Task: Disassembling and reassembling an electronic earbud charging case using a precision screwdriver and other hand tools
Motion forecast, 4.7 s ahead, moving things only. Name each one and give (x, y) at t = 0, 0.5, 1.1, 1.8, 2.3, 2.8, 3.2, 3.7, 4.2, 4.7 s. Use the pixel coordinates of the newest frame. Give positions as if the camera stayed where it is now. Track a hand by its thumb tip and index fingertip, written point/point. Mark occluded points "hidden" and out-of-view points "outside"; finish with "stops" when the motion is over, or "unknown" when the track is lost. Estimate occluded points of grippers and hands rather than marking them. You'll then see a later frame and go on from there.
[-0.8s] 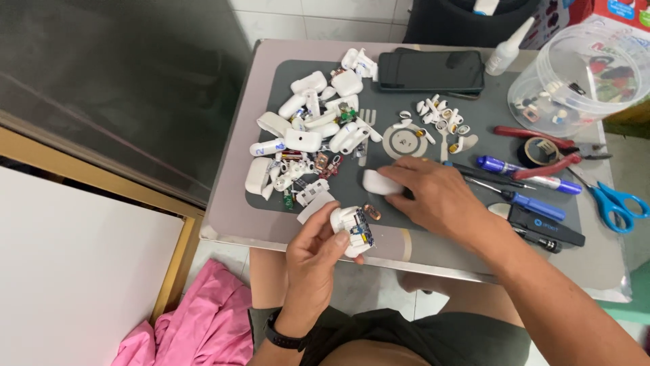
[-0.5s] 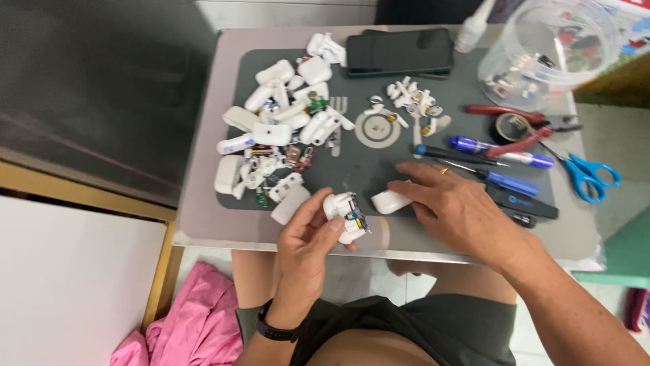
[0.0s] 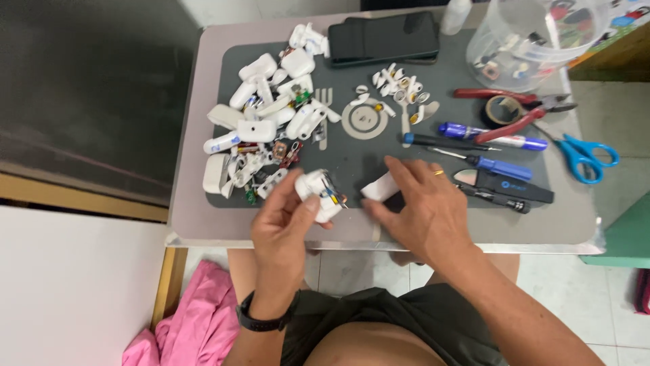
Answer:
white earbud case inner assembly with circuit board: (321, 195) (320, 200) (303, 199) (294, 204) (300, 207) (314, 206) (314, 206) (320, 207) (323, 209) (327, 208)
white earbud case outer shell: (381, 188) (400, 190) (401, 185) (400, 178) (400, 178) (400, 178) (400, 178) (400, 178) (400, 178) (400, 183)
small copper coil component: (343, 199) (343, 199) (343, 199) (338, 205) (334, 200) (322, 207) (323, 203) (331, 206) stops
left hand: (313, 202)/(298, 172) (306, 206)/(303, 174) (291, 203)/(283, 170) (289, 210)/(270, 182) (296, 214)/(277, 186) (315, 214)/(297, 186) (315, 213)/(299, 184) (318, 214)/(305, 186) (323, 215)/(309, 186) (325, 212)/(315, 184)
right hand: (367, 203)/(388, 161) (396, 209)/(400, 168) (392, 202)/(398, 177) (340, 208)/(339, 202) (339, 206)/(334, 195) (326, 205)/(322, 199) (324, 210)/(332, 187) (333, 211)/(337, 194) (376, 204)/(378, 181) (396, 210)/(406, 155)

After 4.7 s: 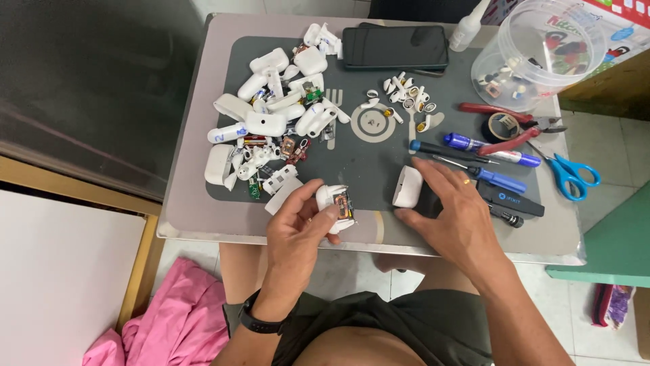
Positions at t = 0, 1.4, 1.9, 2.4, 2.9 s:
white earbud case inner assembly with circuit board: (335, 207) (359, 211) (360, 213) (355, 210) (378, 206)
white earbud case outer shell: (407, 187) (382, 210) (378, 214) (370, 213) (390, 215)
small copper coil component: (342, 206) (368, 211) hidden hidden hidden
left hand: (334, 211)/(323, 182) (363, 213)/(357, 186) (364, 218)/(359, 185) (374, 231)/(360, 181) (392, 222)/(386, 192)
right hand: (401, 214)/(414, 161) (381, 235)/(379, 189) (374, 238)/(374, 192) (368, 235)/(372, 193) (381, 231)/(381, 190)

